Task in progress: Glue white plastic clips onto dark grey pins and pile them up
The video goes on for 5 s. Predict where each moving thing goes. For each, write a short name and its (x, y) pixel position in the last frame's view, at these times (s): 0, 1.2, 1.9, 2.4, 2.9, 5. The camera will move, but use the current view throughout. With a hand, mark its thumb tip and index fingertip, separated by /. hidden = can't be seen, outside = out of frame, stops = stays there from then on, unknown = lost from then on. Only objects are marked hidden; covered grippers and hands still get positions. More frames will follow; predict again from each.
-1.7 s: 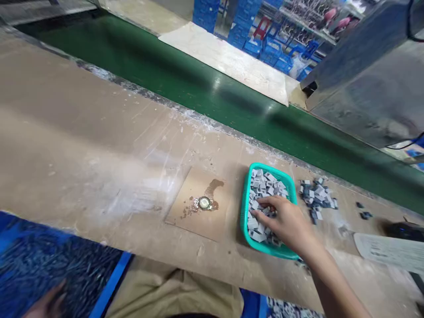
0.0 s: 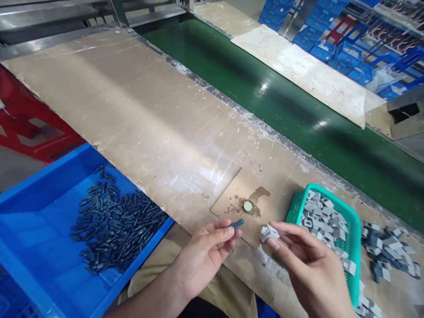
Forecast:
white plastic clip: hidden hidden (330, 241) (260, 208) (253, 208) hidden
dark grey pin: hidden hidden hidden (137, 228) (185, 238) hidden
right hand: (267, 241)/(271, 226) (383, 242)/(395, 239) (326, 246)/(336, 243) (265, 213)/(259, 201) (255, 213)/(253, 206) (306, 232)/(303, 220)

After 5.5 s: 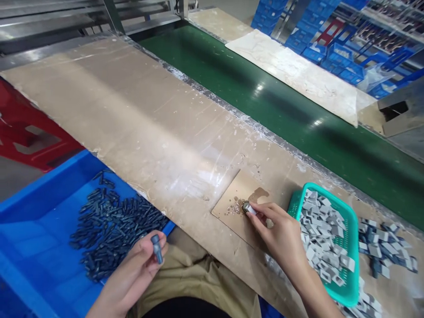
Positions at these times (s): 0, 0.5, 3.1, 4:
white plastic clip: (249, 208) (258, 236) hidden hidden
dark grey pin: (157, 249) (230, 236) hidden hidden
white plastic clip: hidden hidden (257, 207) (259, 241)
left hand: (153, 240)/(161, 238) (240, 235)/(231, 229) (112, 244)/(110, 246) (220, 229)/(223, 222)
right hand: (252, 212)/(250, 206) (257, 241)/(257, 232) (258, 210)/(257, 204) (257, 244)/(255, 240)

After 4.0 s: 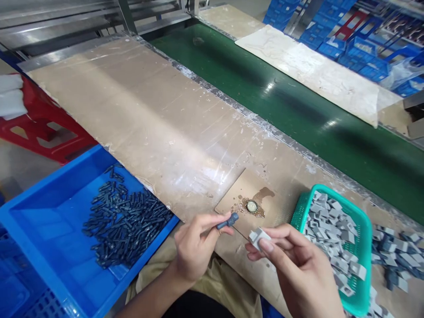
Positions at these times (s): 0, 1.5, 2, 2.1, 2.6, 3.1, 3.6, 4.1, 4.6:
white plastic clip: hidden hidden (325, 248) (336, 247) (265, 209) (256, 209) (262, 232) (246, 246) (241, 246)
dark grey pin: hidden hidden hidden hidden (127, 218) (176, 235) (227, 238) (236, 251) (230, 250)

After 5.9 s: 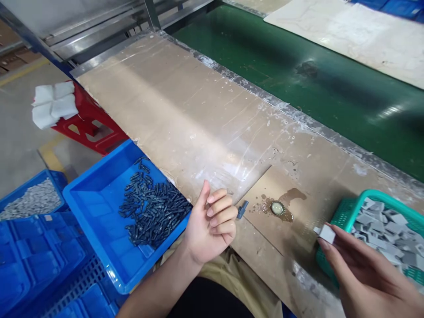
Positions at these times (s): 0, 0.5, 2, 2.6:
white plastic clip: hidden (323, 235) (339, 240) (342, 242)
dark grey pin: (242, 210) (242, 210) (240, 208) (259, 218)
left hand: (208, 184)/(208, 204) (216, 186)/(220, 209) (238, 214)/(230, 206) (257, 232)/(246, 223)

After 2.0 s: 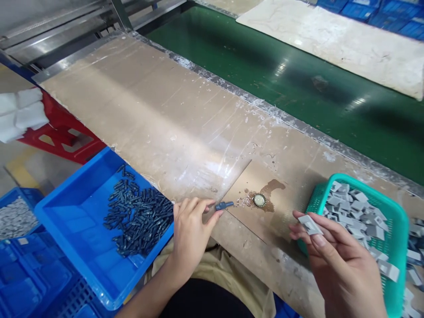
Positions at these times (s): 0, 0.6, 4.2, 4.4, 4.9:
dark grey pin: (223, 206) (236, 213) hidden hidden hidden
left hand: (222, 212)/(215, 204) (235, 227)/(225, 219) unknown
right hand: (312, 231)/(310, 216) (312, 231)/(312, 215) outside outside outside

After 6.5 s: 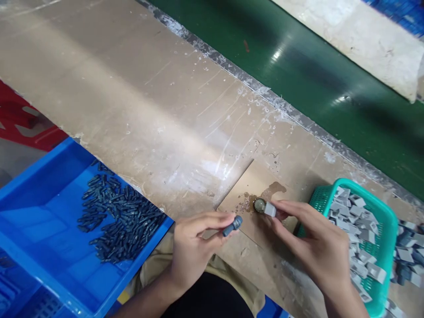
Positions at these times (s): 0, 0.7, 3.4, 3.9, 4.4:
white plastic clip: (270, 209) (269, 240) hidden hidden hidden
dark grey pin: (232, 226) (257, 243) hidden hidden hidden
left hand: (237, 233)/(236, 223) (241, 250)/(266, 243) unknown
right hand: (274, 218)/(270, 206) (268, 248)/(270, 232) (390, 242)/(386, 220) outside/(420, 286) outside

